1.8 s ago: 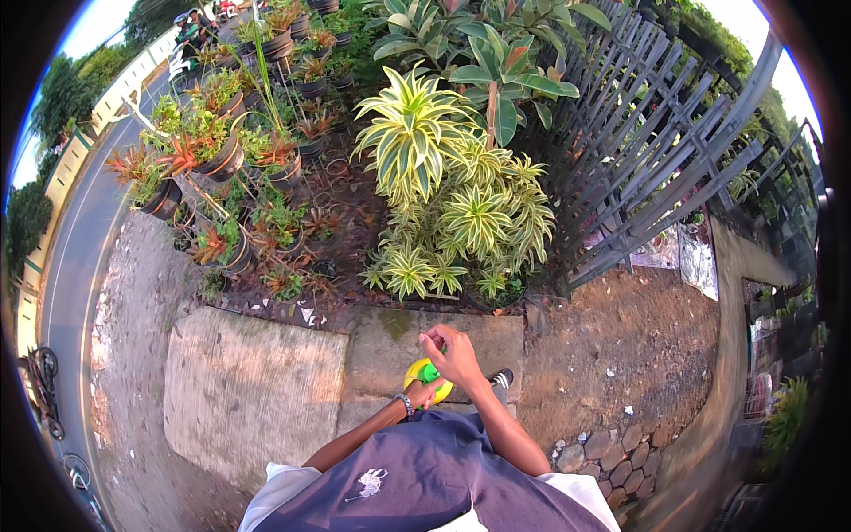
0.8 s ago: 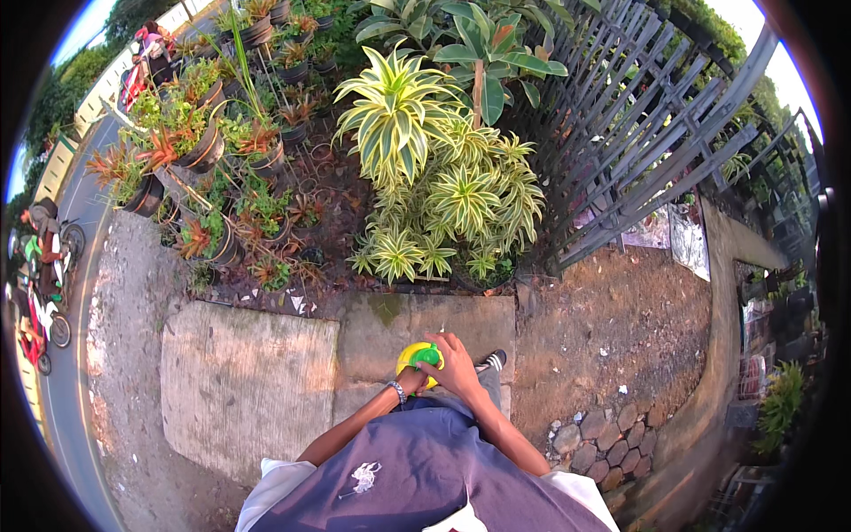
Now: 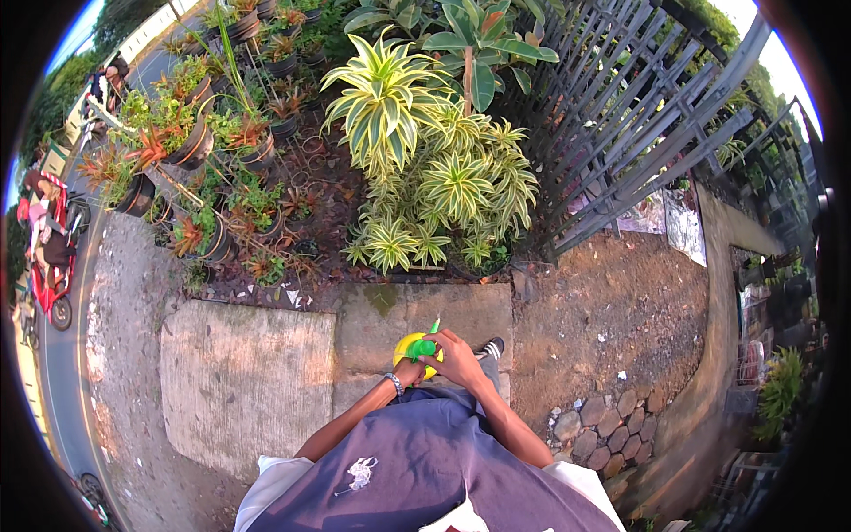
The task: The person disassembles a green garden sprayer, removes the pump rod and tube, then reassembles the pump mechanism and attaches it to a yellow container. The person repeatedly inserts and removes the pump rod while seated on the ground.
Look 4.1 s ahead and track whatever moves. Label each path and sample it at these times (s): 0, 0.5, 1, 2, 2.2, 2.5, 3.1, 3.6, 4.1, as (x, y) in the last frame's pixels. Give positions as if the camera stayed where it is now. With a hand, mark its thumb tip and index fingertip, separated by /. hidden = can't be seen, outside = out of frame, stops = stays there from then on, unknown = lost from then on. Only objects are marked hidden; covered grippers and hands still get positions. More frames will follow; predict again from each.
right hand: (422, 359)/(426, 338) (425, 359)/(434, 344) (420, 358)/(432, 345) (417, 358)/(427, 346) (418, 358)/(430, 347) (422, 353)/(440, 350) (422, 358)/(438, 352) (430, 361)/(442, 355) (424, 365)/(431, 345)

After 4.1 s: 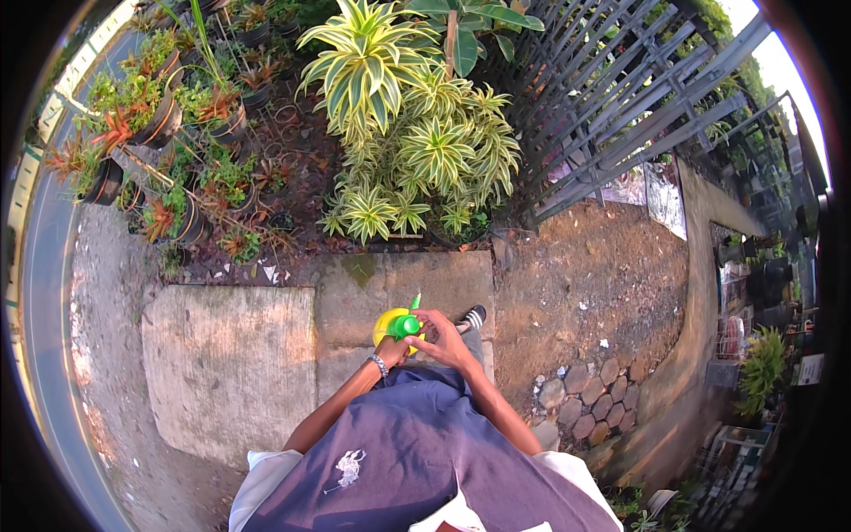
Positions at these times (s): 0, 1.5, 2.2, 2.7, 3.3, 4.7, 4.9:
right hand: (409, 338)/(415, 317) (403, 313)/(403, 311) (412, 329)/(418, 318) (429, 312)/(440, 308) (418, 313)/(425, 305) (416, 328)/(427, 317) (438, 347)/(454, 331)

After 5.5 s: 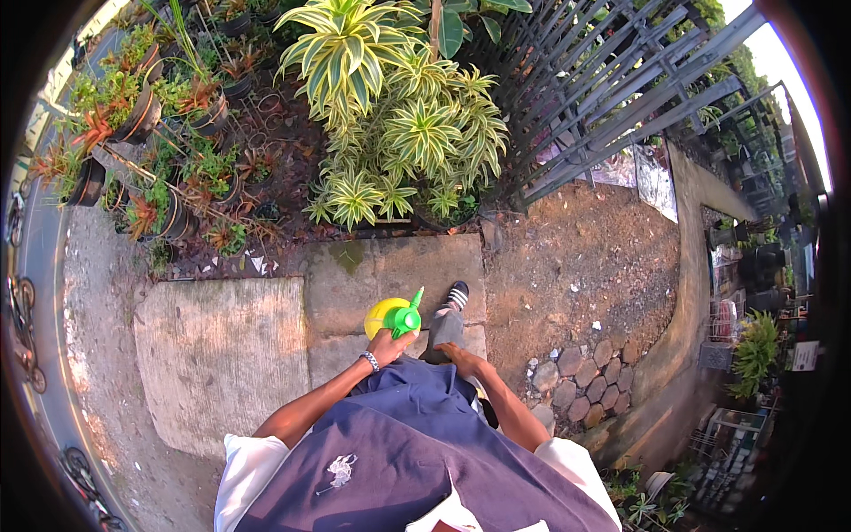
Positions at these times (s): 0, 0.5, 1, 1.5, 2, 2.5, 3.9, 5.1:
yellow sprayer container: (386, 319) (395, 332) (400, 369) (404, 386) (358, 341) (377, 296) (379, 298) (375, 303)
green sprayer pump head: (404, 319) (410, 334) (414, 365) (415, 382) (381, 342) (386, 287) (370, 296) (374, 296)
left hand: (416, 331)/(404, 346) (418, 347)/(409, 358) (428, 376)/(417, 391) (425, 393)/(417, 406) (392, 351)/(388, 359) (390, 298)/(384, 303) (386, 304)/(377, 300) (362, 305)/(381, 286)
right hand: (440, 369)/(434, 353) (438, 381)/(434, 374) (462, 421)/(455, 401) (466, 465)/(456, 431) (445, 482)/(443, 454) (410, 313)/(414, 288) (370, 310)/(384, 283) (390, 306)/(387, 281)

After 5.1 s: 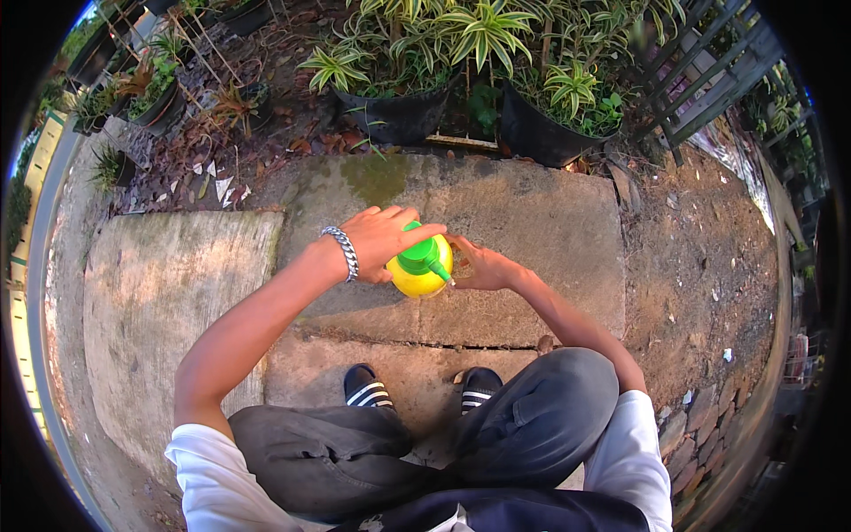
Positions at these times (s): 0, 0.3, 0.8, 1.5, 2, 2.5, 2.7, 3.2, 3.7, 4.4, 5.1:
yellow sprayer container: (420, 271) (422, 269) (431, 263) (425, 269) (422, 267) (437, 274) (425, 270) stops
green sprayer pump head: (420, 253) (419, 242) (415, 246) (422, 255) (416, 244) (448, 236) (425, 250) (423, 258) (312, 184) (308, 209) (323, 223)
translucent pump cylinder tube: hidden hidden hidden hidden hidden hidden hidden hidden (381, 229) (390, 217) (402, 232)
left hand: (387, 273)/(440, 226) (425, 264)/(426, 218) (436, 262)/(412, 238) (413, 270)/(430, 237) (402, 310)/(420, 278) (428, 274)/(461, 236) (424, 269)/(437, 211) (410, 270)/(419, 233) (299, 159)/(290, 112) (274, 182)/(270, 204) (296, 194)/(293, 197)
right hand: (450, 289)/(449, 235) (467, 260)/(455, 226) (447, 287)/(425, 224) (451, 289)/(436, 236) (456, 296)/(443, 246) (438, 298)/(420, 237) (436, 296)/(421, 232) (438, 291)/(421, 227) (420, 231)/(406, 200) (408, 191)/(391, 235) (404, 205)/(408, 260)

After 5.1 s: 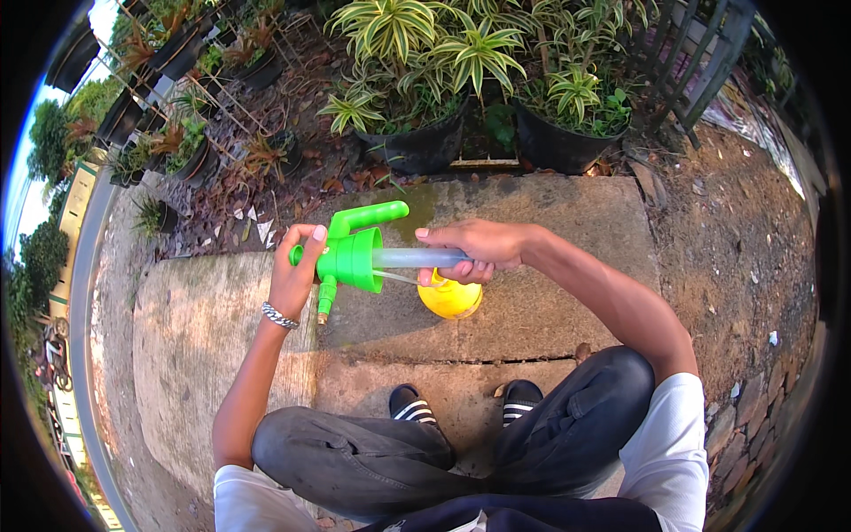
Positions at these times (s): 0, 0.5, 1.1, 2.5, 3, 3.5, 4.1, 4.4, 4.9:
green sprayer pump head: (350, 257) (382, 299) (373, 274) (411, 242) (429, 211) (439, 245) (413, 248) (399, 237) (382, 243)
translucent pump cylinder tube: (422, 258) (411, 294) (409, 235) (454, 201) (480, 176) (473, 194) (463, 184) (459, 184) (455, 212)
left hand: (324, 234)/(323, 236) (396, 335)/(392, 274) (398, 300)/(372, 252) (439, 273)/(402, 203) (427, 241)/(420, 186) (436, 278)/(448, 233) (399, 259)/(422, 219) (412, 266)/(398, 204) (393, 278)/(386, 204)
right hand: (418, 235)/(429, 283) (411, 294)/(452, 294) (418, 227)/(427, 216) (470, 121)/(488, 163) (508, 106)/(526, 138) (482, 98)/(502, 136) (456, 158)/(455, 149) (467, 171)/(463, 146) (465, 205)/(463, 199)

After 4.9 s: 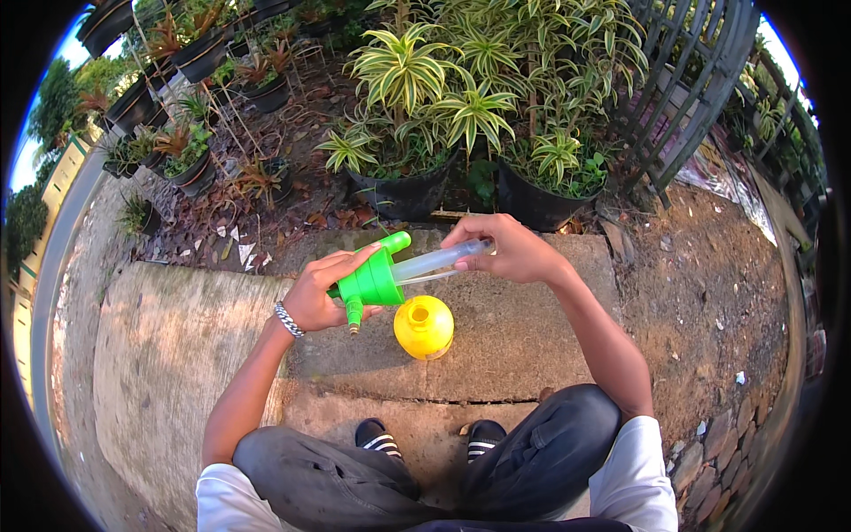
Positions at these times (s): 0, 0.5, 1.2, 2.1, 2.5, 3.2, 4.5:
green sprayer pump head: (371, 279) (359, 280) (350, 285) (354, 283) (360, 282) (351, 281) (340, 273)
translucent pump cylinder tube: (440, 258) (432, 266) (426, 274) (430, 273) (433, 271) (423, 267) (439, 256)
left hand: (377, 313)/(379, 244) (363, 316)/(372, 249) (352, 316)/(365, 253) (357, 313)/(368, 252) (362, 312)/(367, 254) (352, 310)/(356, 254) (345, 305)/(342, 245)
right hand: (450, 252)/(448, 247) (447, 270)/(450, 253) (445, 262)/(443, 265) (447, 272)/(441, 257) (447, 268)/(444, 252) (448, 270)/(443, 251) (478, 257)/(473, 238)

